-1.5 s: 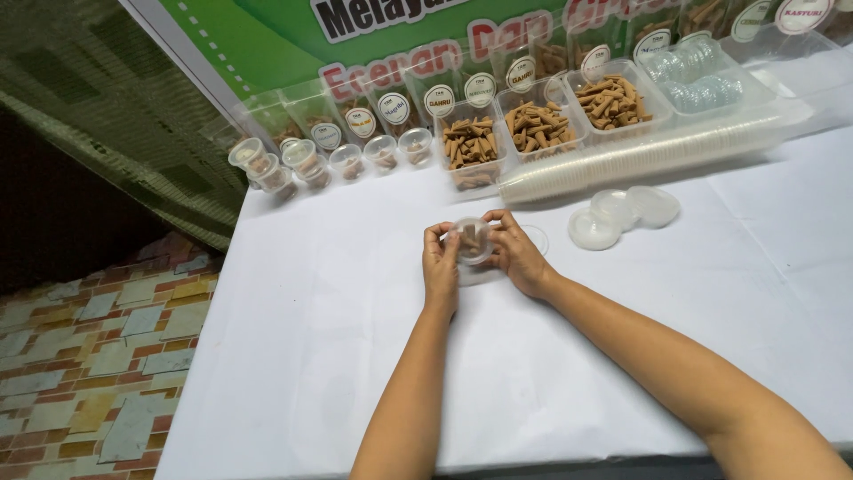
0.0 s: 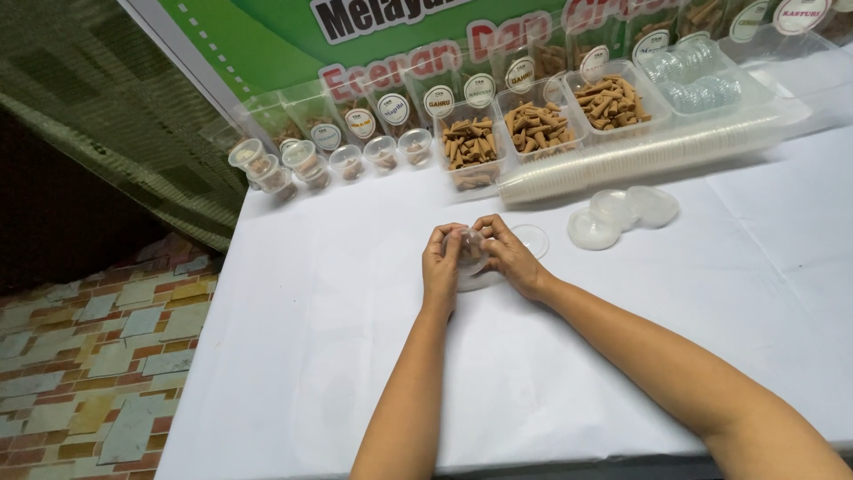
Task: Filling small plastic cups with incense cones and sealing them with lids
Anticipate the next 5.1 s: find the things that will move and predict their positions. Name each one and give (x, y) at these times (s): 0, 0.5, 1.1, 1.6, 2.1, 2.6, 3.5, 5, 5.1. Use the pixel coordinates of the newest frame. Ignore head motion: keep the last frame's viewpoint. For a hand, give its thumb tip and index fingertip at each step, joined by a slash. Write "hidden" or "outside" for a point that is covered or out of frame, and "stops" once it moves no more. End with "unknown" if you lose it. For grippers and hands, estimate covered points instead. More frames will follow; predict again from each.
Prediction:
small clear lidded cup of incense cones: (468, 247) (470, 241) (473, 237) (472, 234) (463, 237) (414, 227) (362, 171) (339, 146) (340, 145)
left hand: (458, 228)/(464, 229) (461, 231)/(456, 223) (461, 234)/(451, 228) (467, 238)/(454, 228) (447, 230)/(446, 225) (410, 223)/(403, 218) (357, 181)/(349, 179) (329, 168)/(327, 158) (330, 169)/(327, 159)
right hand: (477, 241)/(472, 228) (485, 231)/(481, 220) (487, 226)/(484, 214) (489, 228)/(486, 215) (478, 229)/(476, 215) (432, 216)/(429, 206) (374, 171)/(382, 160) (348, 174)/(351, 144) (347, 175)/(350, 145)

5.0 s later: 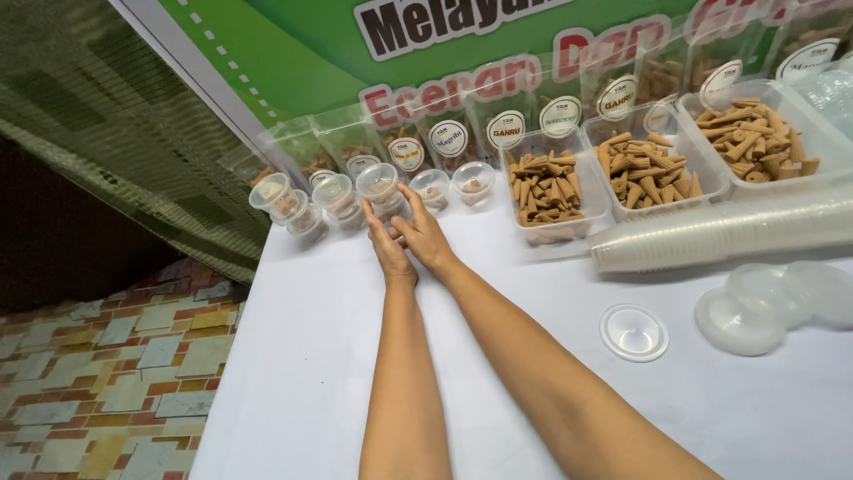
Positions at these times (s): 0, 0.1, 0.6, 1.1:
left hand: (367, 214)/(364, 198) (368, 214)/(364, 199) (400, 235)/(380, 220) (476, 298)/(454, 264)
right hand: (390, 223)/(395, 184) (390, 225)/(394, 186) (429, 244)/(412, 220) (492, 349)/(484, 345)

